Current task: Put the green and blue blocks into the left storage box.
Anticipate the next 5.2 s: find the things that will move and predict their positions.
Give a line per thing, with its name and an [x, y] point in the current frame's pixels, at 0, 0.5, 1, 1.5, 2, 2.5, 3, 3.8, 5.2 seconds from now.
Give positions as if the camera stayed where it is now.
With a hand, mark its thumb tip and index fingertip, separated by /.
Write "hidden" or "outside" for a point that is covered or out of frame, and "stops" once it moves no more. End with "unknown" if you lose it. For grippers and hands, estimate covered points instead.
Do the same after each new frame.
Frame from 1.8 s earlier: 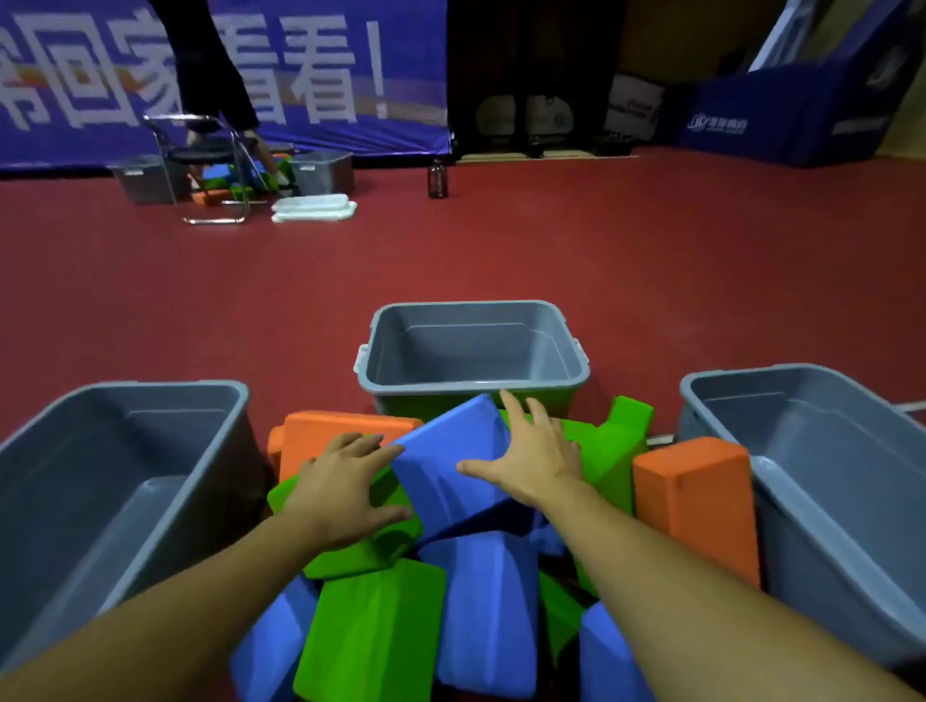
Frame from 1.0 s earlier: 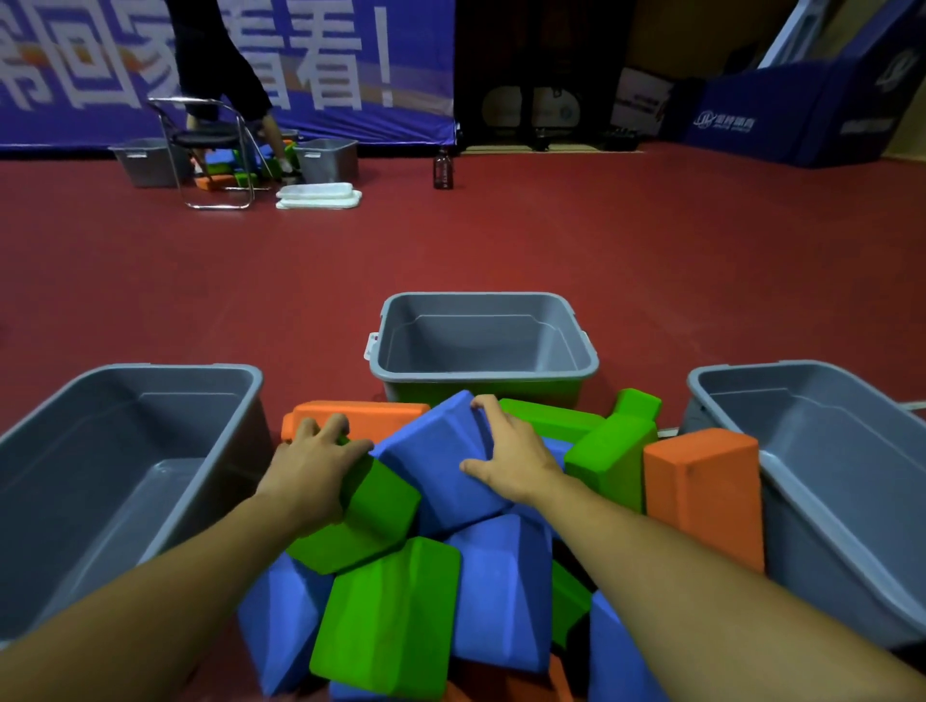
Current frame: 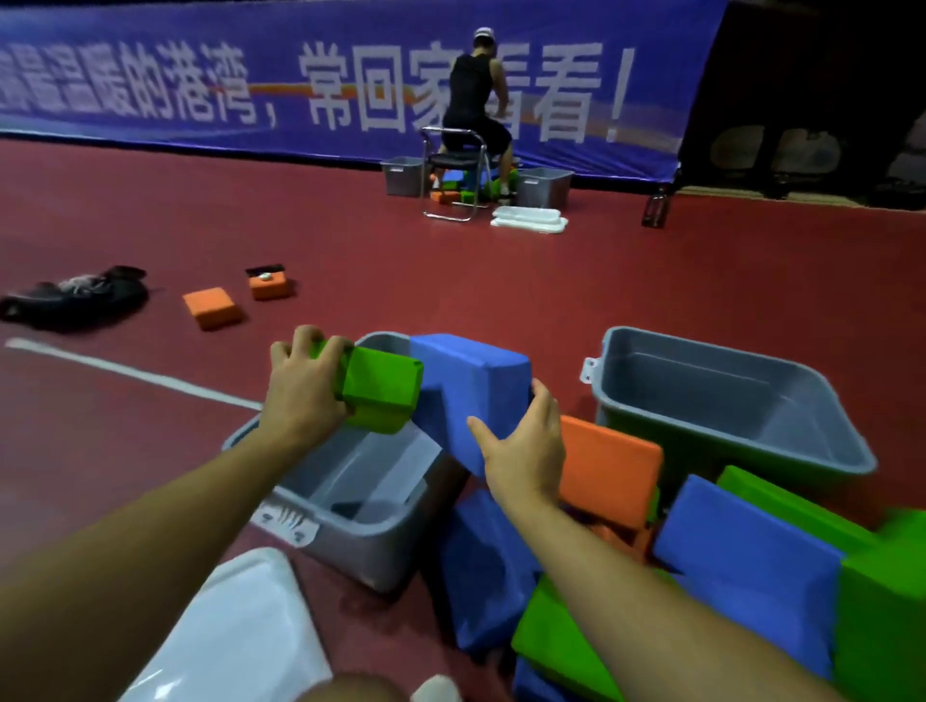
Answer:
green foam block: [376, 388] [320, 449] [314, 562] [291, 584] [306, 588] [304, 603] [310, 614] [311, 619] [310, 636]
blue foam block: [467, 394] [387, 436] [396, 489] [375, 557] [389, 578] [377, 563] [387, 574] [384, 583] [403, 578]
gray plastic storage box: [354, 478] [354, 478] [321, 512] [288, 537] [330, 521] [330, 520] [332, 520] [337, 511] [337, 511]
left hand: [345, 418]/[343, 355] [297, 465]/[297, 407] [301, 540]/[296, 486] [284, 599]/[251, 547] [291, 607]/[280, 540] [291, 627]/[262, 571] [296, 631]/[271, 573] [297, 641]/[275, 575] [450, 514]/[419, 457]
right hand: [472, 418]/[528, 382] [387, 447]/[426, 395] [393, 483]/[401, 423] [406, 544]/[366, 503] [408, 581]/[382, 525] [402, 556]/[360, 522] [409, 572]/[371, 529] [401, 577]/[364, 534] [493, 502]/[486, 448]

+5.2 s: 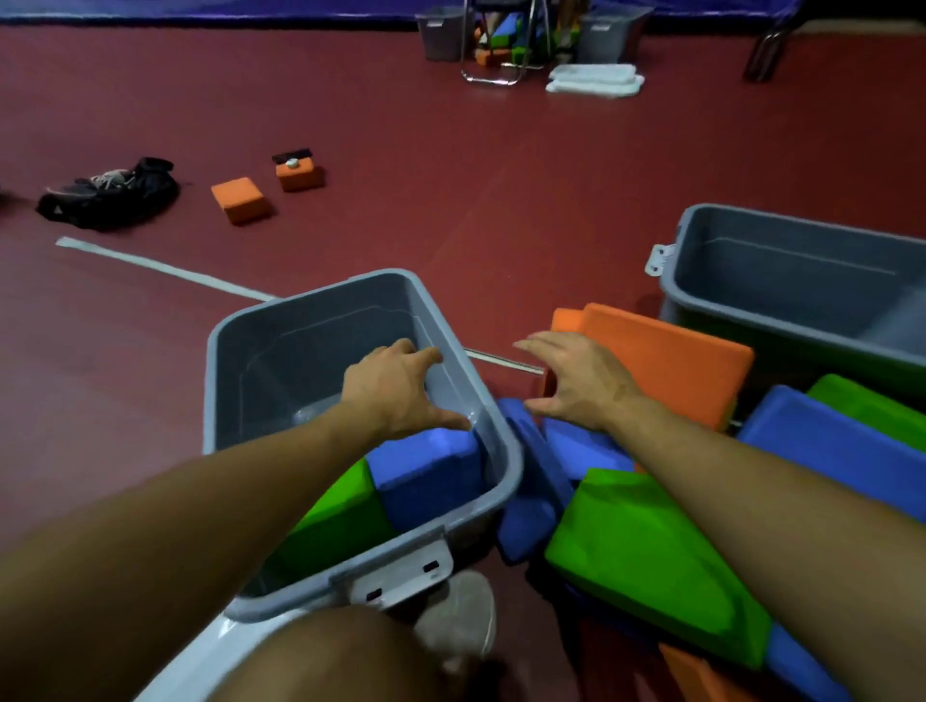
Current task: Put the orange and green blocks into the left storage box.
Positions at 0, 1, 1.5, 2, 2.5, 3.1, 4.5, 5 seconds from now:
orange foam block: [670, 365] [632, 385] [604, 405] [619, 394] [614, 396] [593, 377] [392, 289] [304, 398]
green foam block: [654, 564] [654, 564] [654, 564] [654, 564] [653, 553] [680, 485] [512, 262] [383, 350]
left hand: [475, 423]/[441, 358] [695, 386]/[669, 317] [634, 396]/[630, 325] [651, 399]/[635, 331] [630, 424]/[630, 346] [604, 418]/[590, 333] [362, 329]/[337, 262] [265, 428]/[241, 374]
right hand: [528, 411]/[522, 349] [675, 392]/[691, 319] [668, 403]/[670, 345] [675, 408]/[697, 341] [700, 491]/[734, 483] [711, 466]/[728, 410] [512, 313]/[547, 225] [388, 373]/[387, 298]

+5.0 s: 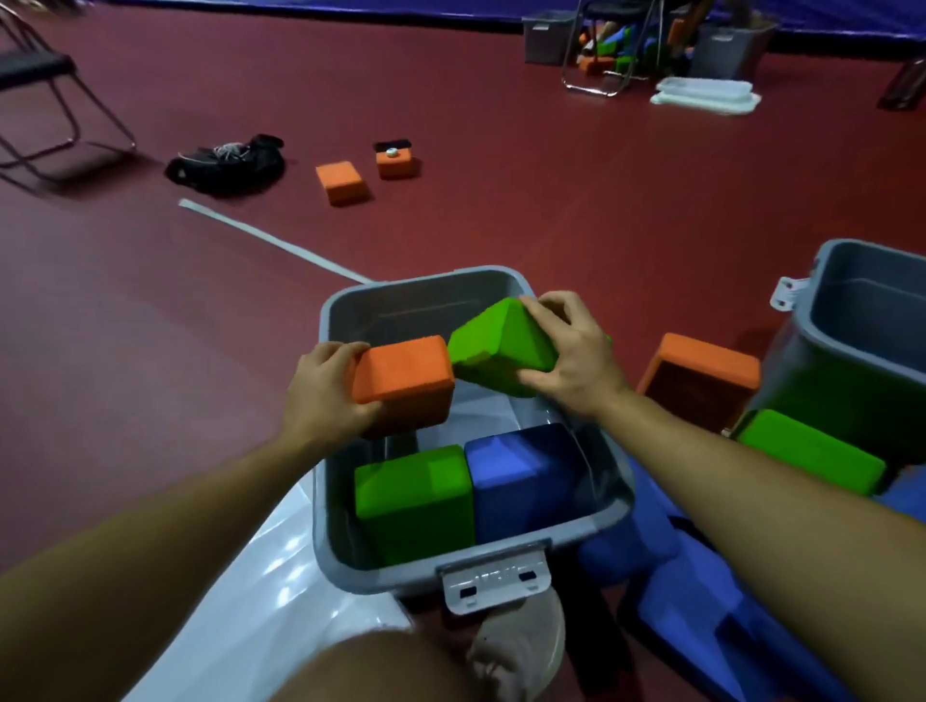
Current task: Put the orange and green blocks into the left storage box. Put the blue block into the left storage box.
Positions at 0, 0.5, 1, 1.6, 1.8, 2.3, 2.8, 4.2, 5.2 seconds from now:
orange foam block: [404, 382] [415, 419] [417, 423] [423, 431] [416, 434] [424, 430] [422, 431] hidden hidden
green foam block: [501, 347] [489, 400] [492, 405] [502, 412] [501, 415] [501, 414] [501, 415] hidden [515, 405]
left hand: [384, 407]/[365, 351] [401, 439]/[383, 391] [400, 448]/[383, 401] [415, 456]/[386, 422] [416, 458]/[376, 438] [422, 468]/[415, 414] [425, 469]/[414, 411] outside outside
right hand: [516, 372]/[523, 297] [497, 420]/[479, 370] [491, 423]/[475, 379] [490, 443]/[480, 396] [486, 444]/[476, 399] [485, 439]/[471, 397] [485, 442]/[479, 399] outside outside

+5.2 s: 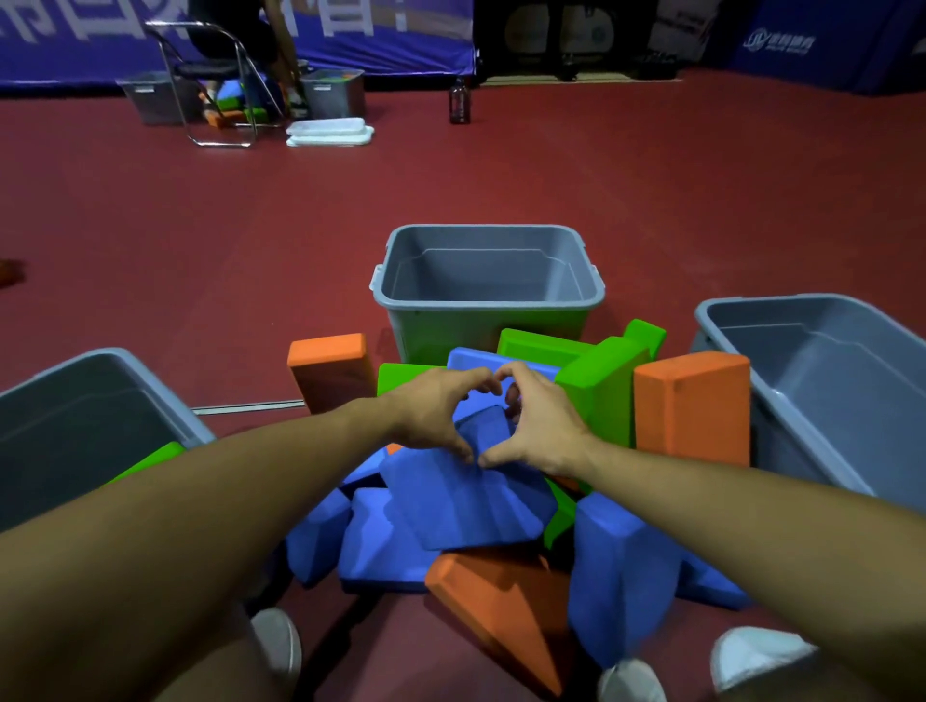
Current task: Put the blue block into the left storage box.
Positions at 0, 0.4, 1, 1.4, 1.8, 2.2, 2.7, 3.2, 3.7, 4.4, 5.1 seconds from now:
blue foam block: [470, 485] [442, 487] [435, 489] [434, 439] [388, 346] [352, 288] [94, 272] outside outside outside outside
blue foam block: [625, 576] [625, 576] [618, 574] [579, 508] [512, 366] [448, 288] [176, 219] outside [41, 450] [70, 464] [88, 468]
left hand: [472, 460]/[495, 391] [443, 458]/[465, 401] [429, 466]/[444, 417] [429, 439]/[431, 371] [362, 359]/[357, 299] [318, 297]/[316, 247] [51, 302]/[25, 242] outside outside outside outside
right hand: [477, 464]/[494, 387] [519, 498]/[495, 400] [626, 540]/[576, 493] [558, 467]/[545, 414] [518, 346]/[522, 294] [436, 273]/[464, 234] [219, 249]/[224, 175] outside [77, 458]/[41, 406] [62, 509]/[58, 454] [84, 510]/[79, 464]

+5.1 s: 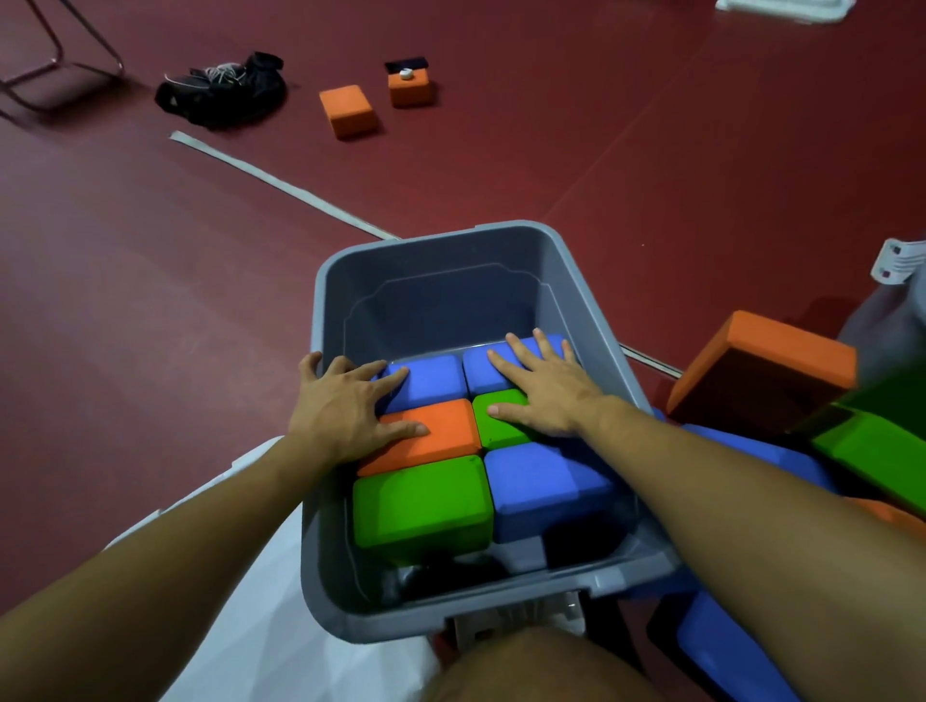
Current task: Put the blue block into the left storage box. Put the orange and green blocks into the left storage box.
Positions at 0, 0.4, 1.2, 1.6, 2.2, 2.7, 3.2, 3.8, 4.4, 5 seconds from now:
orange foam block: [761, 373] [761, 373] [761, 373] [795, 386] [794, 384] [821, 255] [474, 195] [406, 290] [414, 323] [408, 336]
green foam block: [872, 456] [872, 456] [872, 456] [834, 439] [825, 410] [875, 296] [597, 195] [492, 272] [493, 314] [499, 323]
left hand: [424, 421]/[403, 365] [425, 422]/[402, 366] [770, 402]/[745, 333] [830, 425]/[819, 359] [778, 393]/[813, 349] [795, 269]/[861, 182] [447, 223]/[452, 111] [388, 309]/[388, 239] [412, 350]/[414, 297] [438, 355]/[418, 317]
right hand: [489, 406]/[491, 348] [487, 408]/[493, 347] [830, 420]/[861, 356] [870, 477]/[917, 409] [860, 456]/[921, 418] [903, 344]/outside [618, 264]/[685, 159] [510, 297]/[513, 222] [495, 329]/[476, 282] [476, 352]/[478, 311]

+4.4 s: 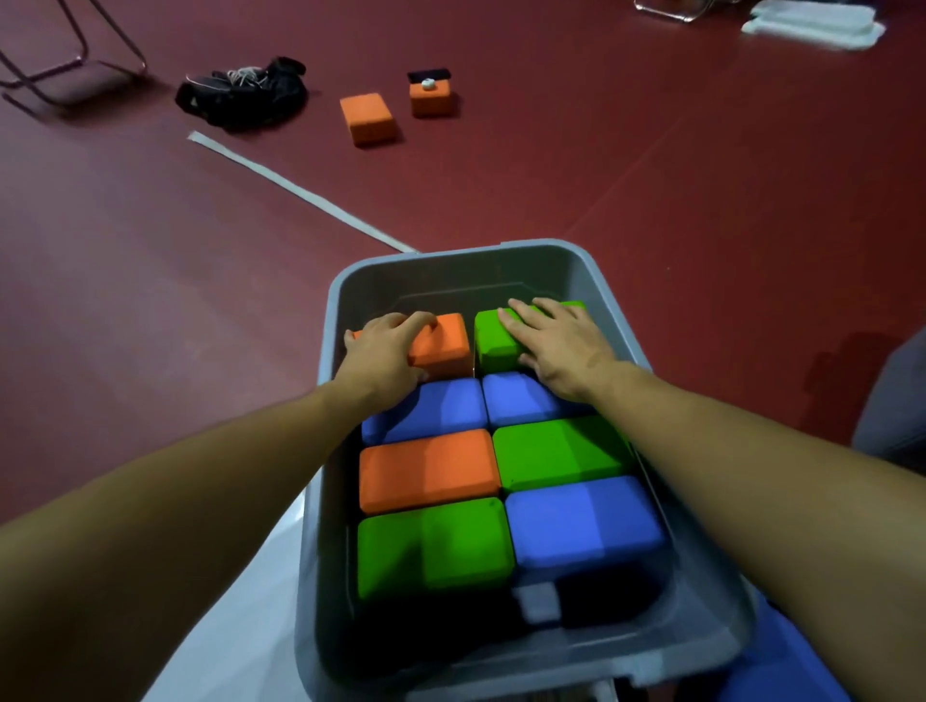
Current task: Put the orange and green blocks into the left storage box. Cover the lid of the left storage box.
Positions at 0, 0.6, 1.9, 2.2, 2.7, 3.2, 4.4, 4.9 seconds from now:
orange foam block: [431, 344] [424, 358] [340, 421] [340, 421] [340, 421] [340, 421] [340, 421] hidden
green foam block: [514, 336] [520, 346] hidden [532, 342] [532, 342] [532, 342] [532, 342] hidden
white plastic box lid: [239, 622] [239, 622] [239, 622] [239, 622] [239, 622] outside outside [565, 210]
left hand: [427, 372]/[431, 316] [455, 380]/[435, 337] [272, 473]/[247, 426] [171, 609]/[138, 569] outside outside outside outside
right hand: [518, 353]/[500, 303] [496, 378]/[499, 333] [262, 535]/[257, 391] outside/[38, 612] outside outside/[134, 672] outside/[154, 371] outside/[593, 335]

